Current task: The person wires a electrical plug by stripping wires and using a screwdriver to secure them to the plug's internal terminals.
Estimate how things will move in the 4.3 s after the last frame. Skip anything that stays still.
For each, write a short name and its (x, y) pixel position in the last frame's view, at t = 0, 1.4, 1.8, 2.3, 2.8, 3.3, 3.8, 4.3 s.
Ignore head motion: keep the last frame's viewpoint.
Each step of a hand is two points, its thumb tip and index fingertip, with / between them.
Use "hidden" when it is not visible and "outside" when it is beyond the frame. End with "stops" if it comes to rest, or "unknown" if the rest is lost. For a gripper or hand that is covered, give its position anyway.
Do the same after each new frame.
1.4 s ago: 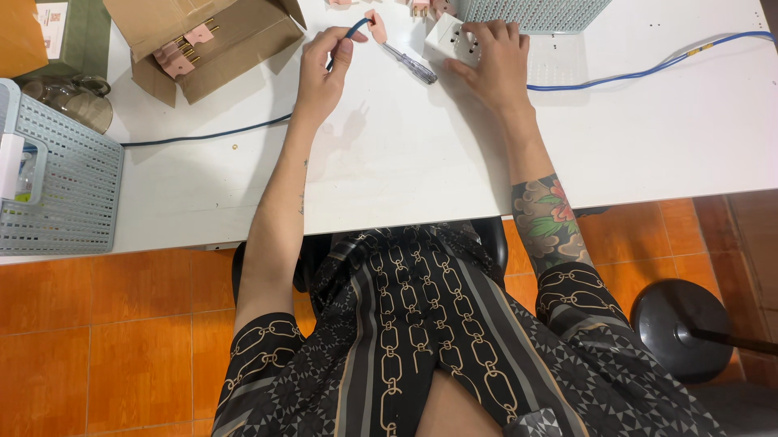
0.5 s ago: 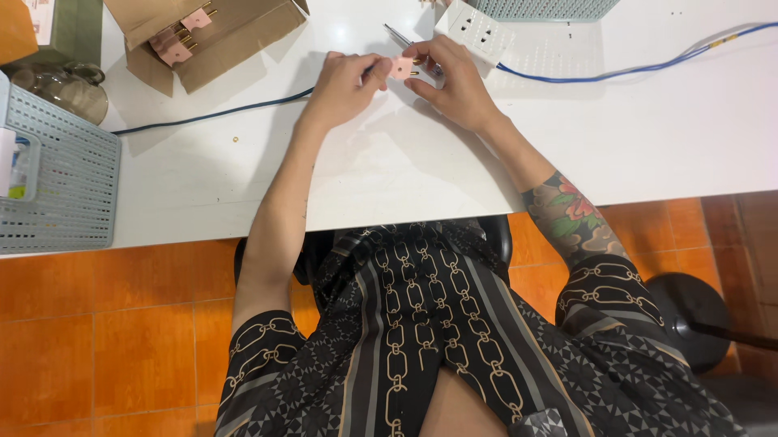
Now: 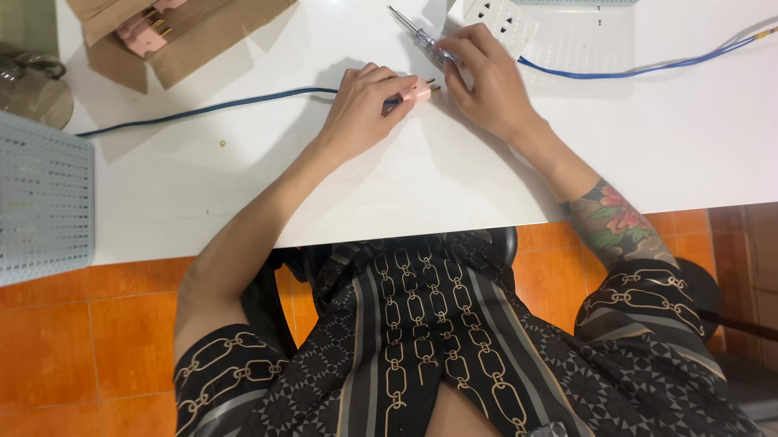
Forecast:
pink two-pin plug body: (417, 91) (412, 116) (417, 111) (416, 109) (424, 92) (421, 103) (417, 102) (408, 100)
clear-handled screwdriver: (425, 42) (448, 76) (434, 76) (433, 83) (432, 61) (428, 77) stops
dark blue power cable: (231, 104) (233, 101) (249, 96) (237, 96) (185, 92) (220, 103) (235, 94) (228, 93)
left hand: (412, 97)/(419, 87) (423, 126)/(409, 109) (427, 126)/(406, 108) (428, 119)/(409, 104) (423, 106)/(413, 89) (422, 119)/(409, 103) (427, 106)/(408, 98) (418, 107)/(404, 96)
right hand: (450, 67)/(438, 48) (460, 78)/(458, 68) (449, 81)/(443, 69) (428, 89)/(435, 73) (440, 74)/(448, 51) (436, 84)/(438, 65) (433, 80)/(422, 58) (437, 77)/(420, 58)

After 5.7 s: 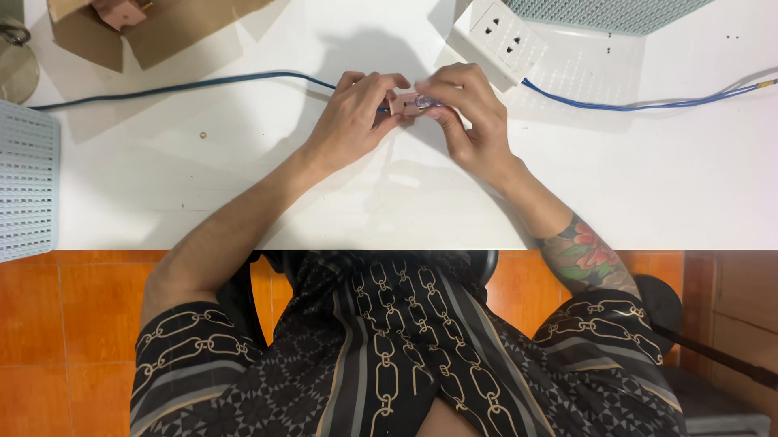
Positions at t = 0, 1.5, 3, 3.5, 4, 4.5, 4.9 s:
pink two-pin plug body: (405, 104) (353, 52) (372, 82) (394, 98) (395, 102) stops
clear-handled screwdriver: (423, 102) (452, 72) (432, 61) (434, 68) (434, 73) (461, 54) (459, 54)
dark blue power cable: (207, 83) (184, 81) (188, 93) (203, 100) (205, 101) (215, 107) (215, 107)
pink plug cover: hidden (354, 51) (372, 81) (394, 96) (397, 95) (417, 80) (418, 82)
small metal screw: hidden (381, 85) hidden hidden hidden (363, 90) hidden
left hand: (407, 114)/(402, 90) (329, 40)/(340, 34) (362, 65)/(370, 71) (390, 115)/(380, 94) (394, 114)/(376, 97) (361, 86)/(360, 86) (359, 95)/(373, 95)
right hand: (430, 106)/(420, 85) (442, 92)/(407, 82) (389, 97)/(395, 57) (397, 110)/(400, 81) (402, 109)/(402, 82) (433, 69)/(431, 57) (433, 68)/(427, 57)

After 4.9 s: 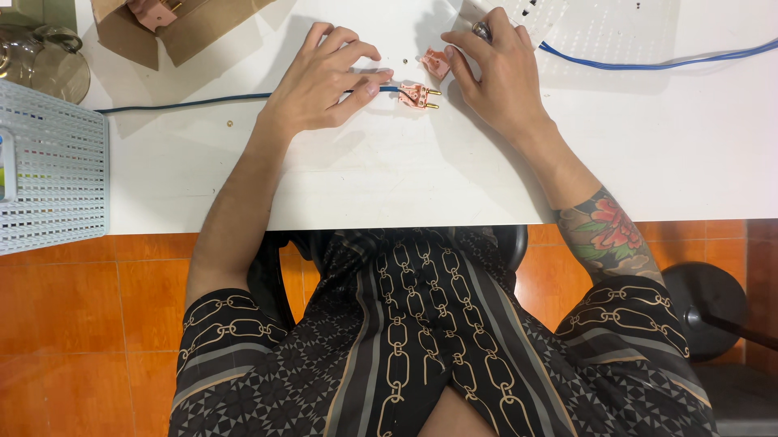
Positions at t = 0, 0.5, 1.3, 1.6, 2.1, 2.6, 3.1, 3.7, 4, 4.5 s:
pink two-pin plug body: (413, 96) (413, 96) (414, 92) (425, 98) stops
clear-handled screwdriver: (480, 30) (480, 31) (509, 17) (494, 17) (455, 60) (450, 63) (447, 68) (444, 80) stops
left hand: (375, 79)/(390, 78) (377, 65)/(398, 67) (414, 100)/(412, 74) (432, 104)/(413, 96) (438, 113)/(423, 95) stops
right hand: (452, 47)/(446, 36) (451, 48)/(445, 37) (494, 20)/(500, 1) (479, 27)/(486, 31) (456, 52)/(459, 16) (445, 65)/(448, 32) (437, 73)/(443, 42) (436, 83)/(434, 65) (444, 78)/(430, 55) (446, 79)/(434, 48)

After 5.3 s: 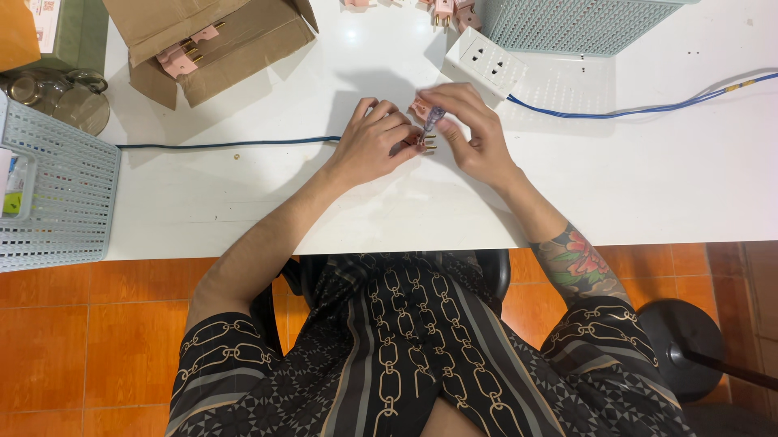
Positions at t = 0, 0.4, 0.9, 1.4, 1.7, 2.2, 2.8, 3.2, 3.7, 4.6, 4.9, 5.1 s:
clear-handled screwdriver: (433, 120) (431, 122) (466, 87) (442, 105) (440, 105) (441, 106) (438, 110) stops
left hand: (423, 148)/(417, 133) (423, 147)/(417, 133) (379, 103)/(374, 95) (419, 152)/(419, 132) stops
right hand: (430, 124)/(421, 98) (431, 121)/(422, 97) (466, 87)/(468, 54) (443, 100)/(451, 79) (432, 108)/(445, 88) (428, 114)/(446, 91) (424, 120)/(446, 99) (438, 111)/(426, 93) stops

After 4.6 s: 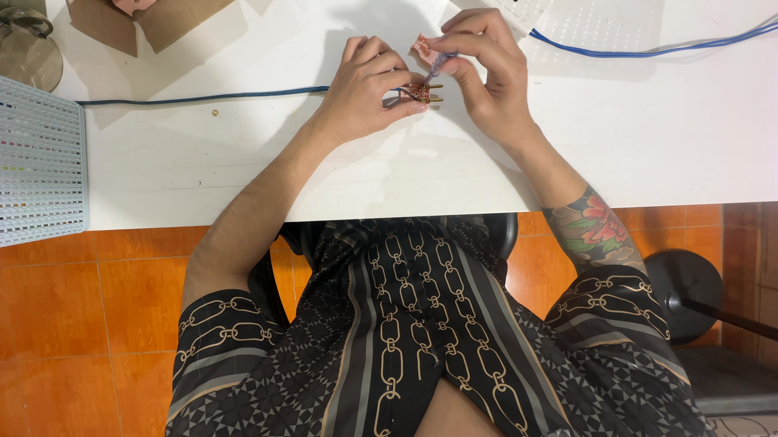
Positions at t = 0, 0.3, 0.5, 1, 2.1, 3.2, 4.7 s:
left hand: (429, 106)/(421, 85) (428, 107)/(421, 85) (428, 106)/(422, 85) (428, 107)/(422, 84) (429, 112)/(405, 72) stops
right hand: (447, 58)/(431, 42) (455, 54)/(431, 36) (451, 58)/(431, 37) (451, 56)/(430, 36) (446, 60)/(437, 40) (437, 72)/(427, 54) (439, 70)/(425, 52)

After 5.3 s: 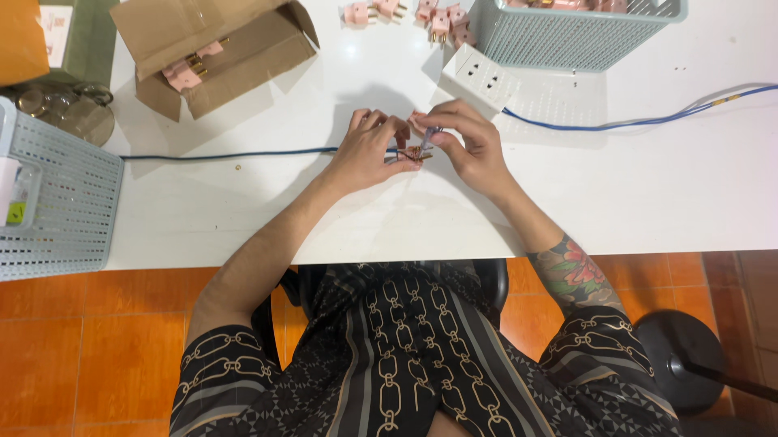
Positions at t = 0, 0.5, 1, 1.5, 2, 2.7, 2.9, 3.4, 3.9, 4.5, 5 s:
clear-handled screwdriver: (429, 135) (428, 138) (426, 138) (467, 101) (445, 124) (433, 127) (438, 120) stops
left hand: (419, 169)/(406, 138) (419, 168)/(406, 138) (418, 169)/(407, 138) (420, 170)/(407, 137) (408, 152)/(401, 140) (402, 153)/(404, 142) (403, 151)/(403, 142) (397, 147)/(400, 141) (395, 141)/(398, 140) stops
right hand: (431, 134)/(418, 117) (423, 141)/(414, 119) (426, 139)/(414, 120) (444, 121)/(429, 112) (428, 157)/(427, 150) (416, 163)/(418, 152) (413, 163)/(421, 141) (416, 162)/(421, 141) (417, 150)/(420, 135) (415, 158)/(417, 135) (419, 151)/(418, 138)

